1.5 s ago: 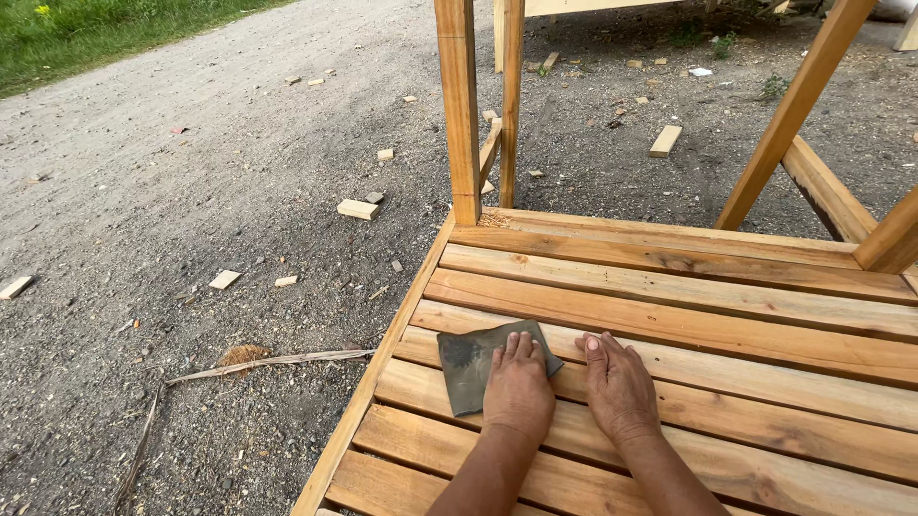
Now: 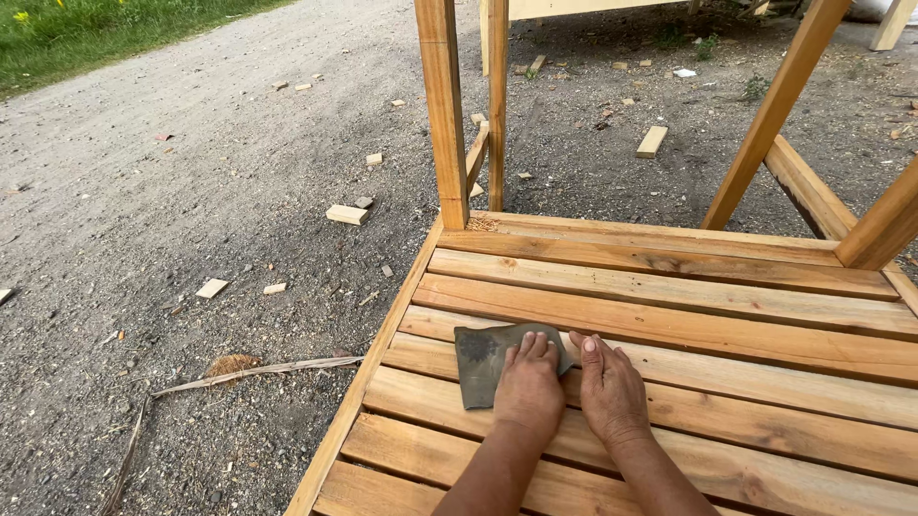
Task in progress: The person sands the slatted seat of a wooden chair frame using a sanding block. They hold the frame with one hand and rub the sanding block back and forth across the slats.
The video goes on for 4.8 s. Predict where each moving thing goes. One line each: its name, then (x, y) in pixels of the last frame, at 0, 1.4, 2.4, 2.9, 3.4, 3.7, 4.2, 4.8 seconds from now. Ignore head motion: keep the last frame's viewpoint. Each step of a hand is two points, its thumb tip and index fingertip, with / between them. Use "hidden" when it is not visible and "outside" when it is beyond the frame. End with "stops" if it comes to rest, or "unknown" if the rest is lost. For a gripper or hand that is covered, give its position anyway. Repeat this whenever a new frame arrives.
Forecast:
dark gray sandpaper sheet: (502, 364) (440, 368) (368, 381) (366, 376) (350, 371) (466, 387) (450, 383) (491, 398)
left hand: (542, 366)/(547, 348) (493, 370)/(487, 344) (415, 371)/(415, 352) (415, 365)/(414, 344) (400, 355)/(402, 339) (501, 388)/(505, 358) (488, 379)/(487, 353) (534, 410)/(537, 379)

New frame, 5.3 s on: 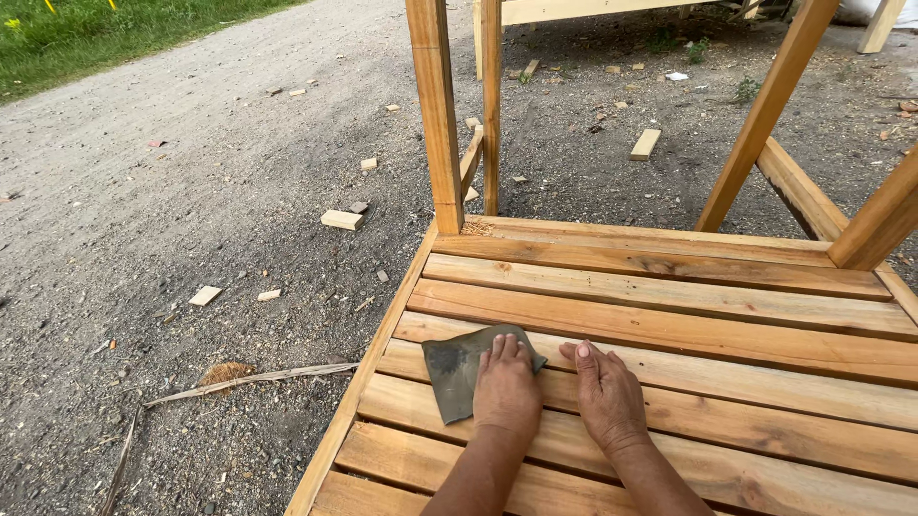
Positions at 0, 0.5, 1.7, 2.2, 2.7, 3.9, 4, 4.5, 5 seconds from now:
dark gray sandpaper sheet: (473, 370) (479, 363) (448, 361) (465, 365) (485, 368) (373, 359) (397, 361) (367, 375) (354, 380)
left hand: (513, 366)/(512, 342) (517, 355)/(520, 334) (488, 365)/(493, 340) (508, 372)/(515, 349) (526, 378)/(535, 356) (428, 349)/(428, 331) (453, 357)/(451, 338) (413, 367)/(417, 346) (413, 375)/(413, 352)
right hand: (583, 341)/(561, 352) (581, 344)/(562, 354) (605, 339)/(580, 335) (609, 338)/(585, 333) (610, 337)/(584, 334) (600, 340)/(577, 337) stops

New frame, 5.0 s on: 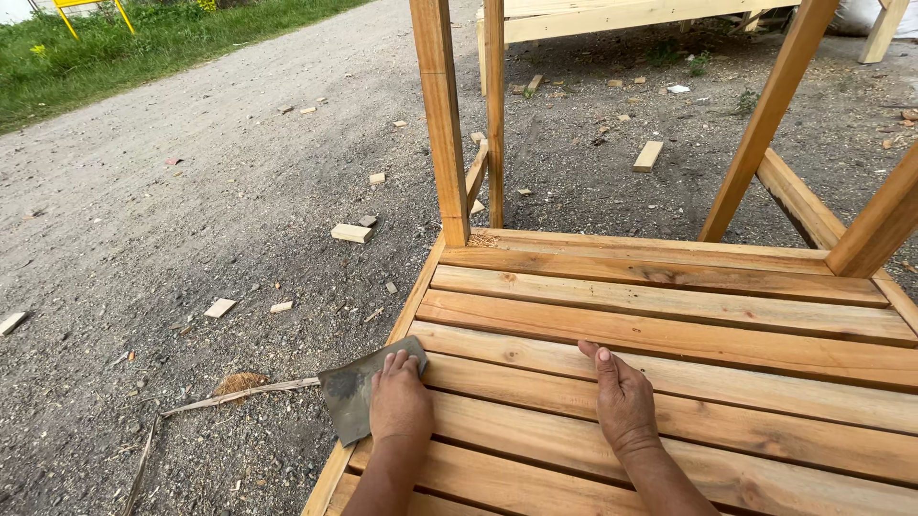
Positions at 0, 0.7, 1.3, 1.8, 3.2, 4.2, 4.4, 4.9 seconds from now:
dark gray sandpaper sheet: (366, 387) (417, 399) (413, 424) (376, 448) (346, 442) (337, 438) (333, 453) (304, 448)
left hand: (422, 382)/(422, 360) (470, 392)/(463, 368) (464, 424)/(461, 390) (429, 440)/(422, 404) (399, 432)/(389, 403) (388, 427)/(382, 400) (379, 448)/(382, 416) (362, 430)/(362, 413)
right hand: (601, 347)/(579, 347) (598, 346)/(577, 349) (604, 349)/(580, 348) (656, 387)/(641, 385) (532, 419)/(528, 414) stops

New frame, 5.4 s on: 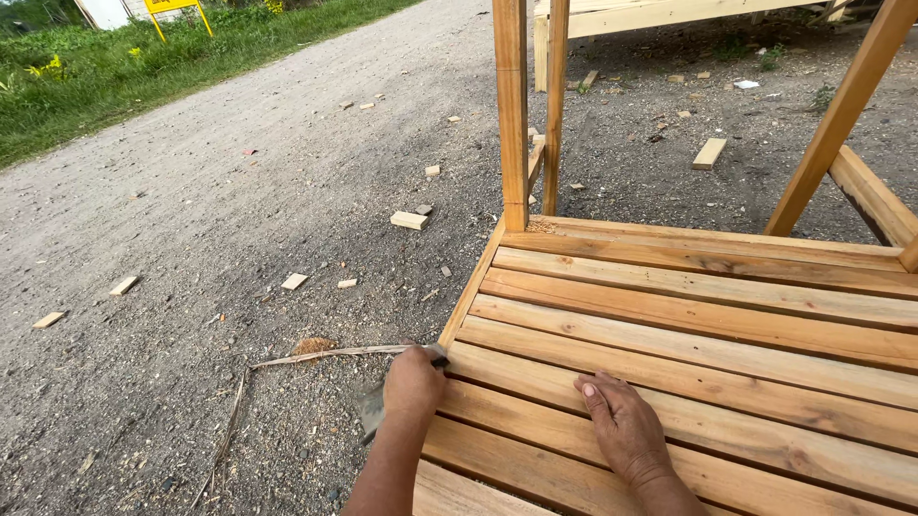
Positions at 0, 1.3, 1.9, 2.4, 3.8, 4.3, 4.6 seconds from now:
dark gray sandpaper sheet: (394, 393) (468, 368) (551, 377) (537, 375) (570, 384) (597, 408) (714, 453)
left hand: (437, 368)/(433, 359) (510, 358)/(500, 345) (597, 387)/(602, 366) (588, 391)/(590, 367) (612, 405)/(619, 379) (641, 438)/(650, 411) (776, 491)/(778, 464)
right hand: (585, 382)/(577, 386) (734, 381)/(724, 380) (732, 374)/(724, 375) (747, 370)/(723, 374) (822, 413)/(796, 413) (848, 435)/(825, 438) (836, 432)/(815, 429)

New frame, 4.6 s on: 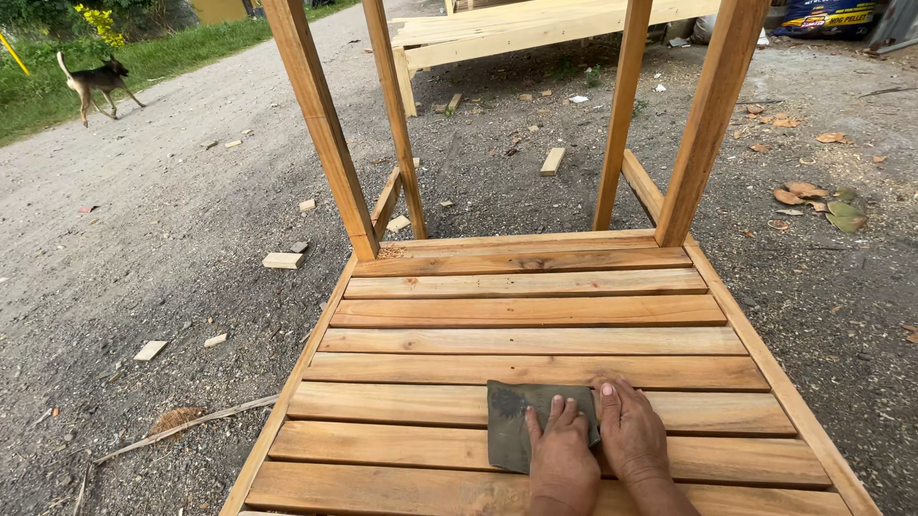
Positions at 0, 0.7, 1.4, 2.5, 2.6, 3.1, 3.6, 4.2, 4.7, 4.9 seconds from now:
dark gray sandpaper sheet: (534, 424) (466, 417) (499, 423) (510, 394) (507, 386) (472, 378) (478, 375) (468, 376) (499, 387) (392, 388)
left hand: (576, 442)/(579, 420) (504, 428)/(512, 403) (545, 430)/(547, 409) (551, 398)/(553, 380) (542, 395)/(551, 377) (516, 383)/(512, 359) (519, 379)/(513, 352) (507, 393)/(511, 357) (531, 408)/(542, 378) (433, 393)/(434, 364)
right hand: (608, 383)/(604, 384) (611, 377)/(594, 382) (611, 375)/(593, 382) (610, 379)/(593, 385) (610, 378)/(593, 383) (605, 379)/(591, 385) (597, 379)/(585, 385) (612, 375)/(600, 374) (605, 375)/(593, 380) (599, 377)/(592, 383)

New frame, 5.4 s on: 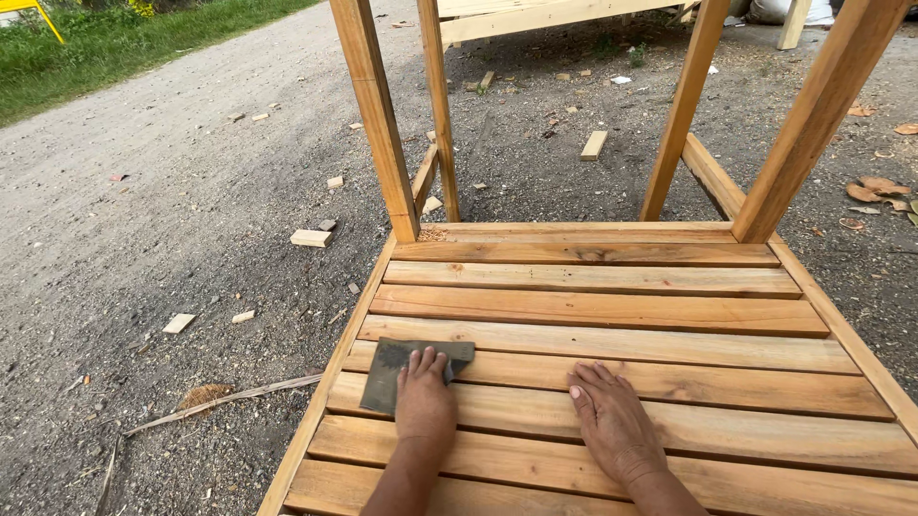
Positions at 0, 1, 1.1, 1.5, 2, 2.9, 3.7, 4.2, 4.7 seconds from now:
dark gray sandpaper sheet: (409, 374) (459, 359) (506, 359) (639, 379) (707, 388) (667, 399) (673, 402) (673, 389) (536, 332)
left hand: (437, 382)/(442, 354) (506, 365)/(500, 330) (557, 372)/(547, 335) (683, 414)/(691, 375) (757, 419)/(753, 382) (724, 425)/(713, 385) (719, 434)/(716, 392) (720, 417)/(716, 378) (577, 330)/(575, 318)
right hand: (573, 387)/(574, 374) (593, 380)/(594, 363) (647, 389)/(645, 368) (798, 428)/(794, 398) (823, 429)/(822, 408) (819, 431)/(818, 407) (823, 431)/(823, 408) (818, 430)/(822, 411) (798, 431)/(819, 407)

